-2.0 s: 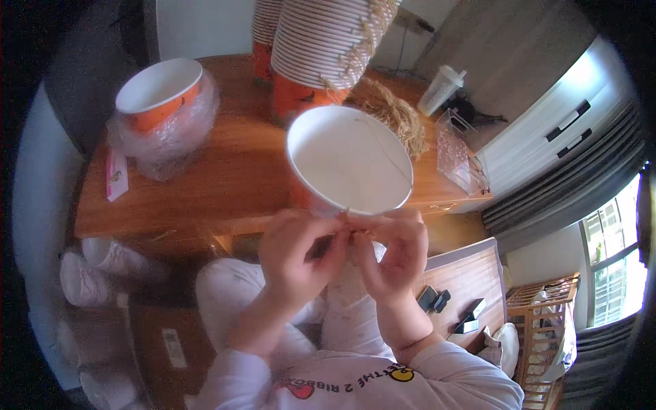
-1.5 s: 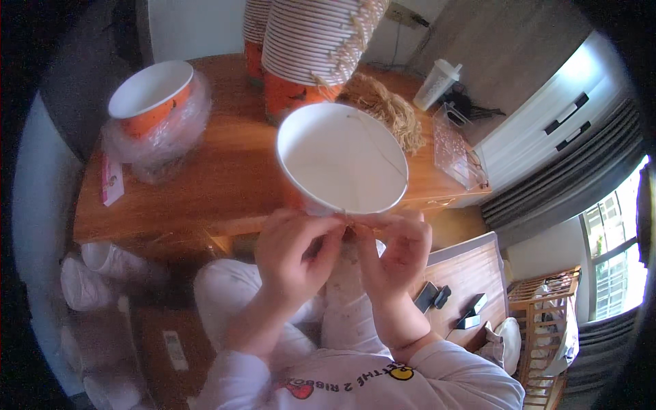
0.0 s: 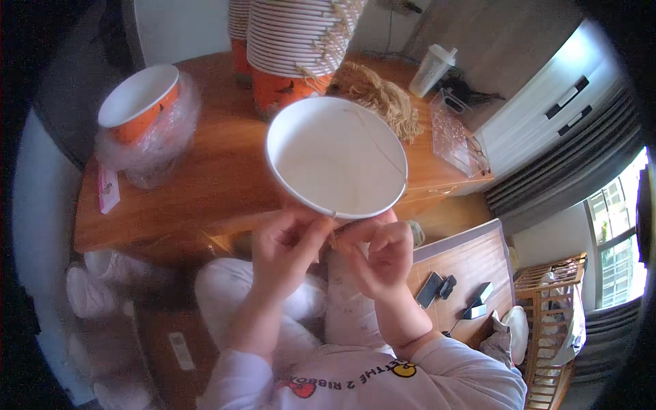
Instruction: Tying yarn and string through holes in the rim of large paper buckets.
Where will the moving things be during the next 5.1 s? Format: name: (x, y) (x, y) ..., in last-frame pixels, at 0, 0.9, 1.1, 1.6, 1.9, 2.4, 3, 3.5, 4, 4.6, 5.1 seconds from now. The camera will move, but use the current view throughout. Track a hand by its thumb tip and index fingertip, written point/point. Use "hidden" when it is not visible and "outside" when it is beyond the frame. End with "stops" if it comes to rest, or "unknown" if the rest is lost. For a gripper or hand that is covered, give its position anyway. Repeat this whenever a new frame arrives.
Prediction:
orange paper bucket: (335, 162) (336, 160) (343, 153) (341, 167) (397, 245) (526, 25) outside outside outside outside hidden
strand of tan twine: (376, 147) (334, 235) (336, 235) (383, 226) (382, 190) (383, 49) outside outside hidden hidden hidden
left hand: (327, 219)/(328, 220) (328, 216)/(324, 218) (309, 208)/(303, 215) (308, 241)/(292, 228) (328, 324)/(328, 312) unknown
right hand: (342, 241)/(373, 244) (342, 247)/(363, 239) (349, 245)/(368, 236) (397, 230)/(398, 216) (415, 217)/(394, 188) (416, 207)/(399, 165) (395, 204)/(389, 179) (388, 200)/(381, 181) (389, 199)/(380, 184) (388, 192)/(380, 189) (407, 186)/(400, 191)

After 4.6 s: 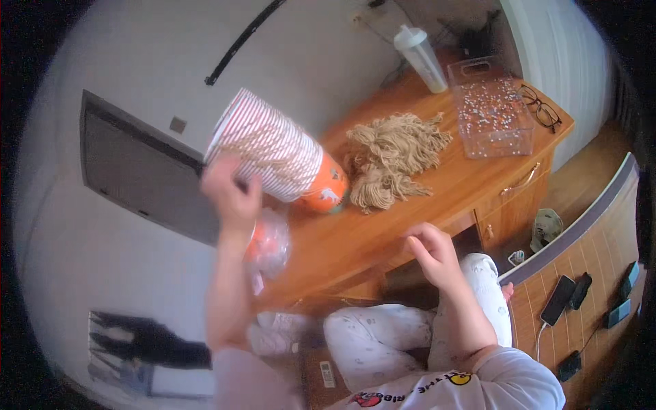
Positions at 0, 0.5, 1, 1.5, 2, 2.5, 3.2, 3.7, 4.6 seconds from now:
orange paper buckets in plastic wrap: (266, 243) (266, 243) (266, 243) (266, 243) (266, 243) (260, 240) (295, 264) (290, 267) (290, 267)
strand of tan twine: hidden hidden (391, 160) (363, 135) (403, 243) (399, 343) (393, 320) (392, 301) (332, 322)
left hand: (256, 175)/(237, 159) (382, 169)/(390, 158) (391, 159)/(386, 155) (357, 131)/(355, 128) (397, 350)/(395, 349) (247, 257)/(231, 247) (362, 293)/(343, 290) (385, 309)/(395, 300) (319, 300)/(335, 304)
right hand: (408, 240)/(407, 238) (431, 225)/(431, 230) (435, 222)/(432, 227) (441, 221)/(438, 225) (379, 312)/(382, 273) (396, 352)/(398, 342) (404, 302)/(410, 296) (394, 302)/(397, 297) (357, 287)/(346, 271)

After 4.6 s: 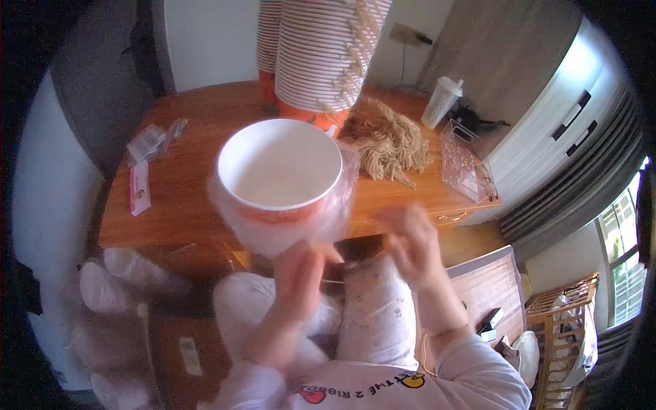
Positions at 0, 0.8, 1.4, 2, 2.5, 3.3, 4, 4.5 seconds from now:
orange paper buckets in plastic wrap: (282, 182) (291, 188) (301, 189) stops
strand of tan twine: (334, 281) (330, 278) (326, 276) (345, 295) (351, 288) (351, 283) (291, 252) (300, 240)
left hand: (325, 247)/(339, 257) (308, 240)/(280, 213) (317, 258)/(309, 256) (368, 322)/(379, 287) (347, 286)/(358, 283) (342, 279)/(340, 280) (301, 237)/(298, 243) (299, 233)/(300, 236)
right hand: (381, 240)/(374, 219) (336, 228)/(324, 187) (333, 275)/(316, 262) (343, 300)/(342, 290) (359, 289)/(364, 263) (349, 286)/(375, 236) (357, 277)/(385, 255) (342, 245)/(330, 223)

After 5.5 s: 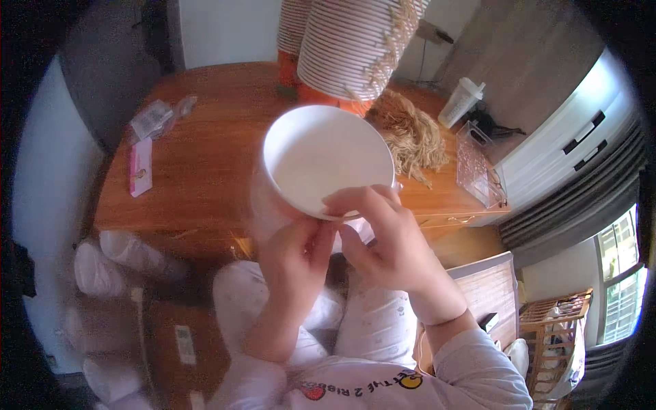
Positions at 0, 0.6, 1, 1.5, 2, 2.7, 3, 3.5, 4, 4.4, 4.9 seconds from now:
strand of tan twine: (334, 225) (345, 216) (345, 224) (342, 220) (346, 227) (347, 223) (347, 225) (337, 220) (339, 224) (332, 226) (332, 223)
left hand: (333, 224)/(324, 231) (338, 227)/(326, 222) (336, 238)/(342, 224) (336, 233)/(341, 224) (342, 237)/(341, 225) (338, 233)/(342, 221) (339, 235)/(340, 218) (329, 232)/(325, 221) (323, 236)/(321, 226) stops
right hand: (343, 234)/(336, 203) (358, 217)/(346, 192) (353, 251)/(356, 231) (344, 248)/(356, 230) (347, 257)/(360, 246) (353, 236)/(381, 216) (347, 247)/(367, 232) (349, 229)/(346, 219) (352, 231)/(350, 221) (342, 230)/(347, 218) (341, 230)/(371, 226)

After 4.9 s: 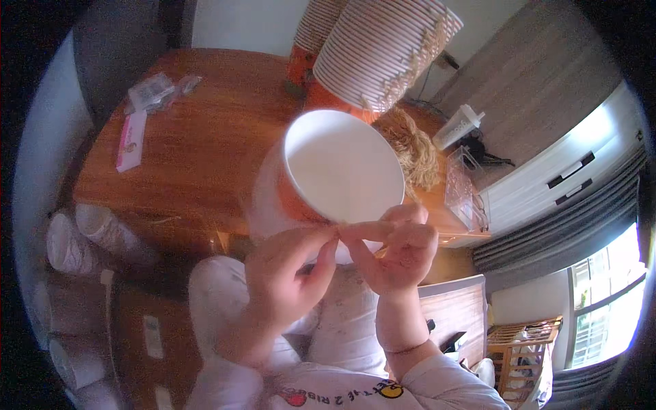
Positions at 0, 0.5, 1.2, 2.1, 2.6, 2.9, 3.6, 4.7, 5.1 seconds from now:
orange paper buckets in plastic wrap: (335, 182) (337, 182) (337, 183) (340, 185) (343, 183) (341, 185) (348, 183) (335, 182) (362, 190)
strand of tan twine: (337, 228) (338, 227) (344, 229) (340, 238) (346, 237) (339, 242) (379, 123) stops
left hand: (329, 242)/(330, 230) (326, 239)/(327, 230) (325, 240)/(328, 232) (327, 238)/(321, 232) (329, 248)/(327, 239) (327, 239)/(321, 235) (355, 242)/(306, 223) (280, 210)/(250, 175) (346, 247)/(340, 197)
right hand: (344, 236)/(380, 236) (346, 234)/(369, 236) (365, 239)/(399, 246) (336, 261)/(351, 251) (333, 264)/(361, 248) (327, 274)/(346, 268) (398, 210)/(406, 185) (390, 219)/(391, 203) (381, 243)/(381, 227)

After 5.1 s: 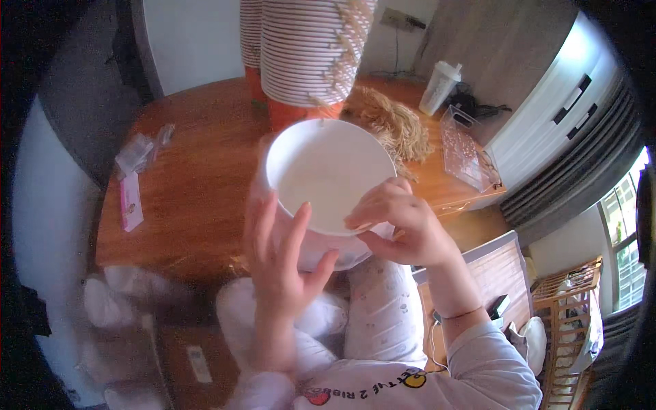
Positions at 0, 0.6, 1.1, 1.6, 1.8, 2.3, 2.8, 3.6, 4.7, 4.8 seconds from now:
orange paper buckets in plastic wrap: (327, 191) (328, 189) (328, 188) (328, 189) (329, 188) (328, 188) (329, 188) (338, 187) (306, 191) (311, 193)
right hand: (364, 238)/(354, 224) (359, 236)/(354, 223) (356, 236)/(345, 222) (356, 238)/(351, 224) (356, 236)/(351, 222) (355, 237)/(349, 222) (364, 227)/(360, 220) (472, 129)/(473, 124) (505, 106)/(495, 101) (519, 144)/(501, 144)

